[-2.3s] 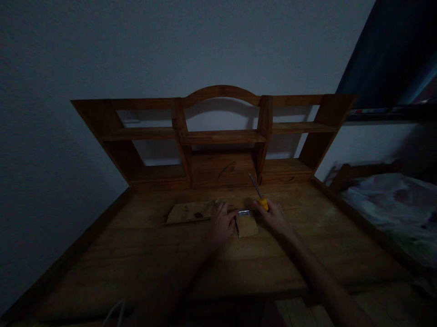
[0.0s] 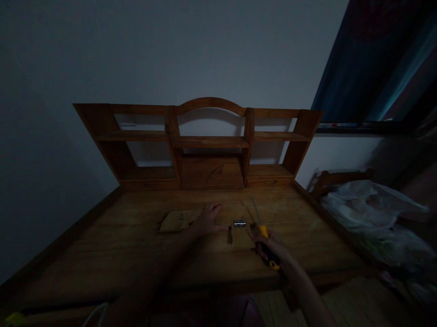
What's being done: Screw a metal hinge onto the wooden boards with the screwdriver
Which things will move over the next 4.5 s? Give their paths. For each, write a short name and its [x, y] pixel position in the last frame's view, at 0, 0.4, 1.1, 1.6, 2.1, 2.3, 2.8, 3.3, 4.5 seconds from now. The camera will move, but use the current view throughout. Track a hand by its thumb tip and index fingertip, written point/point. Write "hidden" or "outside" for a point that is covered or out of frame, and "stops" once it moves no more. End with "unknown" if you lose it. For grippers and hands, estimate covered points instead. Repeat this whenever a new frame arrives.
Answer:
yellow and black screwdriver: [264, 234] [271, 223] [277, 229] [276, 229] [276, 228] [277, 228] [276, 228] [277, 228] [272, 228]
small wooden board with metal hinge: [241, 234] [240, 221] [238, 215] [238, 215] [243, 233] [244, 240] [239, 215] [237, 215] [292, 217]
left hand: [227, 231]/[227, 205] [239, 222]/[239, 218] [238, 213]/[235, 207] [240, 213]/[236, 206] [236, 237]/[240, 235] [235, 246]/[239, 246] [240, 212]/[240, 206] [237, 210]/[235, 206] [226, 230]/[227, 205]
right hand: [252, 234]/[259, 244] [259, 218]/[259, 232] [268, 222]/[263, 230] [265, 223]/[265, 233] [266, 223]/[264, 233] [267, 223]/[265, 233] [266, 223]/[265, 230] [267, 224]/[267, 231] [261, 225]/[262, 230]

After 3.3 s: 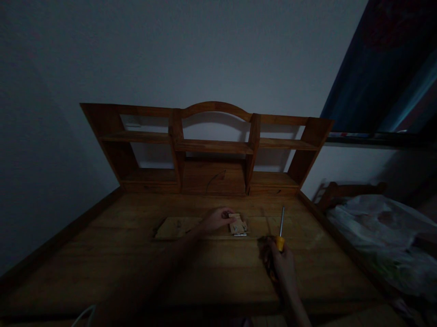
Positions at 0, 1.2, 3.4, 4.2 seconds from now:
yellow and black screwdriver: [280, 244] [274, 243] [338, 247] [339, 248]
long wooden board: [221, 228] [226, 227] [283, 215] [282, 215]
small wooden board with metal hinge: [237, 224] [297, 231] stops
left hand: [237, 220]/[236, 216] [225, 241]/[227, 214] [284, 222]/[287, 207] [280, 221]/[297, 213]
right hand: [269, 239]/[268, 246] [263, 239]/[264, 245] [341, 253]/[341, 246] [340, 251]/[342, 250]

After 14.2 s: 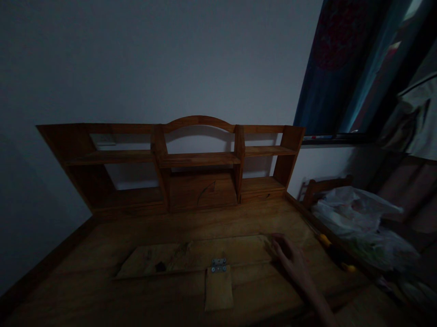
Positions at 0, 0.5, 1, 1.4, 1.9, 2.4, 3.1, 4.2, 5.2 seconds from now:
yellow and black screwdriver: [330, 246] [313, 245] [290, 244] [264, 243] [236, 239] [230, 234] [225, 230] [217, 229] [221, 236]

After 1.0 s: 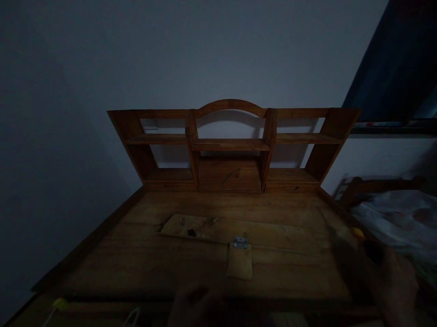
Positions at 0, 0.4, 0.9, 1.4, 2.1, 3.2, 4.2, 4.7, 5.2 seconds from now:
yellow and black screwdriver: [322, 237] [293, 229] [262, 219] [257, 214] [252, 209] [245, 207] [248, 214] [256, 221] [255, 224]

